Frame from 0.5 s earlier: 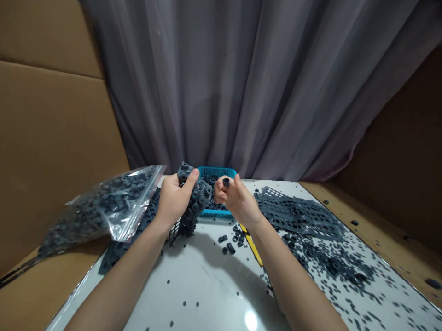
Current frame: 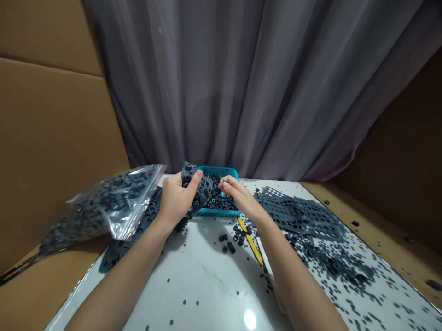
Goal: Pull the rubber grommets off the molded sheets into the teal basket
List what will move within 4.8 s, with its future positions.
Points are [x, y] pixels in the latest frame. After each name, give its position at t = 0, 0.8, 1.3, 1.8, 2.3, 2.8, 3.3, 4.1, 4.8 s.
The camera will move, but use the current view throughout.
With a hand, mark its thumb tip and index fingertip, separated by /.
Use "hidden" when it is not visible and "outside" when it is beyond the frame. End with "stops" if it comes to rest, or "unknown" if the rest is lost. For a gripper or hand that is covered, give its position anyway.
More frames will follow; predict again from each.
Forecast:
dark gray molded grommet sheet: [197, 194] [201, 197] [200, 211] [205, 221] [187, 201] [191, 202] [198, 197] [205, 211] [197, 205]
left hand: [200, 172]/[193, 190] [206, 176]/[200, 190] [210, 175]/[205, 189] [195, 167]/[197, 186] [189, 160]/[187, 172] [196, 166]/[195, 167] [202, 171]/[200, 171] [215, 184]/[216, 178] [197, 168]/[189, 172]
right hand: [223, 181]/[221, 188] [213, 193]/[216, 194] [208, 198]/[224, 211] [215, 189]/[220, 196] [245, 168]/[239, 190] [239, 168]/[235, 189] [224, 181]/[222, 182] [210, 198]/[217, 205] [234, 174]/[235, 189]

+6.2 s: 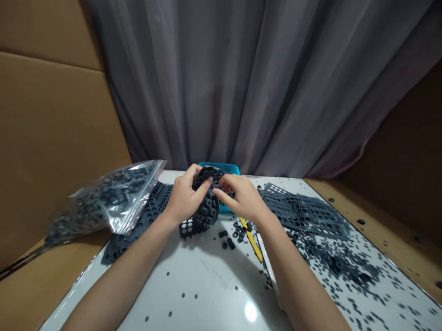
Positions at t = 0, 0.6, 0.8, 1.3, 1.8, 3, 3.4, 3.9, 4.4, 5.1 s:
dark gray molded grommet sheet: [204, 205] [204, 209] [201, 210] [200, 214] [206, 223] [188, 208] [195, 198] [200, 205] [192, 214] [201, 213]
left hand: [211, 178]/[208, 181] [217, 184]/[215, 191] [213, 178]/[213, 188] [212, 181]/[211, 191] [208, 175]/[202, 188] [181, 159]/[181, 170] [198, 162]/[199, 170] [207, 170]/[204, 182] [204, 165]/[204, 180] [214, 180]/[202, 193]
right hand: [213, 189]/[221, 192] [215, 191]/[229, 201] [215, 190]/[227, 197] [212, 195]/[223, 198] [216, 180]/[221, 190] [240, 168]/[228, 189] [218, 183]/[223, 183] [201, 199]/[210, 190] [199, 198]/[209, 194] [205, 199]/[216, 207]

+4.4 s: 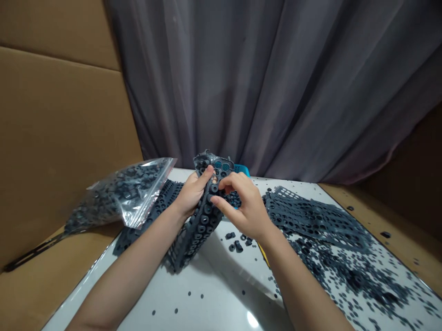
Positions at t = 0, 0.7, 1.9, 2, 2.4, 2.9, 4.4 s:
dark gray molded grommet sheet: [202, 213] [211, 213] [214, 213] [216, 213] [215, 204] [213, 203] [222, 219]
left hand: [217, 164]/[215, 180] [226, 180]/[213, 193] [229, 190]/[217, 198] [228, 187]/[221, 195] [202, 161]/[204, 172] [217, 172]/[213, 184] [228, 182]/[221, 194]
right hand: [210, 197]/[220, 194] [215, 199]/[226, 208] [218, 195]/[225, 208] [219, 192]/[227, 205] [258, 165]/[255, 179] [228, 180]/[234, 186] [226, 186]/[235, 200]

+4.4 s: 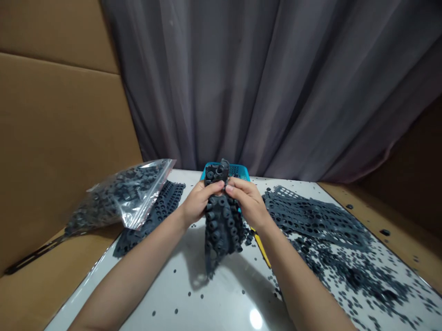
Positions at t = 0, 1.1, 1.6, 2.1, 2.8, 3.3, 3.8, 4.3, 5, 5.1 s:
dark gray molded grommet sheet: [220, 219] [210, 213] [212, 217] [219, 222] [212, 213] [210, 211] [198, 188] [200, 244] [188, 243] [188, 243]
black rubber grommet: hidden hidden hidden hidden hidden hidden [237, 180] [238, 182] [232, 239] [232, 259]
left hand: [226, 182]/[220, 194] [221, 176]/[211, 191] [229, 186]/[226, 195] [222, 176]/[222, 184] [227, 188]/[220, 197] [206, 161]/[203, 178] [202, 161]/[201, 172] [220, 200]/[220, 186] [230, 234]/[240, 227] [232, 258]/[238, 253]
right hand: [224, 187]/[233, 199] [218, 196]/[222, 196] [221, 191]/[230, 201] [227, 182]/[228, 188] [220, 195]/[227, 206] [236, 168]/[232, 187] [248, 169]/[232, 190] [241, 183]/[229, 186] [233, 241]/[224, 226] [229, 264]/[221, 243]

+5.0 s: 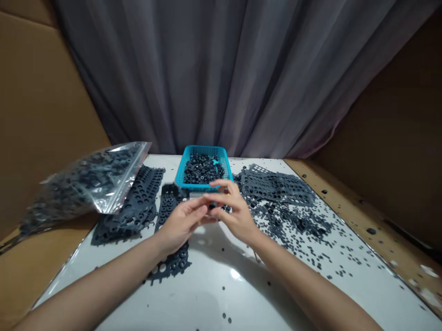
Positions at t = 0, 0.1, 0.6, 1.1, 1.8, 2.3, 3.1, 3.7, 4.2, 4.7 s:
long white-handled blade: hidden hidden [254, 239] [280, 206] [254, 232] [251, 248] [251, 259] [252, 263] [250, 254] [250, 261]
black rubber grommet: [211, 208] [211, 224] [207, 236] [206, 234] [208, 235] stops
left hand: [209, 204]/[218, 197] [211, 224]/[217, 220] [205, 230]/[210, 233] [204, 230]/[209, 231] [208, 235]/[212, 238] [210, 235]/[212, 240] [209, 235]/[213, 245] [209, 235]/[214, 244] [209, 235]/[215, 238] [209, 235]/[216, 236]
right hand: [211, 209]/[203, 198] [209, 228]/[202, 214] [253, 222]/[247, 230] [258, 205]/[259, 211] [228, 229]/[230, 233] [221, 237]/[223, 240] [220, 242]/[221, 242] stops

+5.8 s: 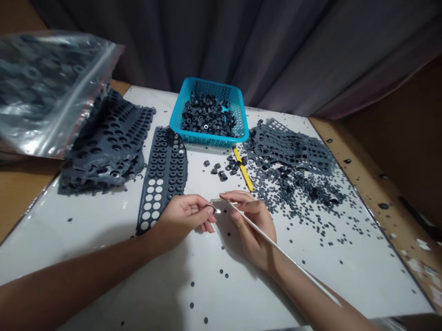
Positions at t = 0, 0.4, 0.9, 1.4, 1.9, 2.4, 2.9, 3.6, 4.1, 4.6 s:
long white-handled blade: [276, 246] [286, 230] [285, 221] [289, 225] [291, 247] [291, 250] [291, 250] [294, 239] [258, 198] [261, 203]
black rubber grommet: [213, 209] [214, 207] [214, 207] [215, 210] [214, 210] [214, 209] [215, 209] [214, 208] [227, 210] hidden
left hand: [215, 209]/[212, 217] [216, 208]/[216, 214] [218, 212]/[215, 211] [217, 214]/[218, 214] [217, 215]/[218, 216] [218, 215]/[218, 216] [218, 215]/[218, 216] [219, 212]/[216, 212] [223, 210]/[236, 207] [218, 111]/[211, 106]
right hand: [234, 211]/[235, 213] [242, 205]/[241, 202] [242, 207]/[241, 200] [232, 217]/[230, 217] [230, 220]/[229, 221] [230, 221]/[228, 224] [230, 221]/[228, 223] [239, 207]/[236, 207] [273, 178]/[264, 180] [273, 178]/[264, 176]

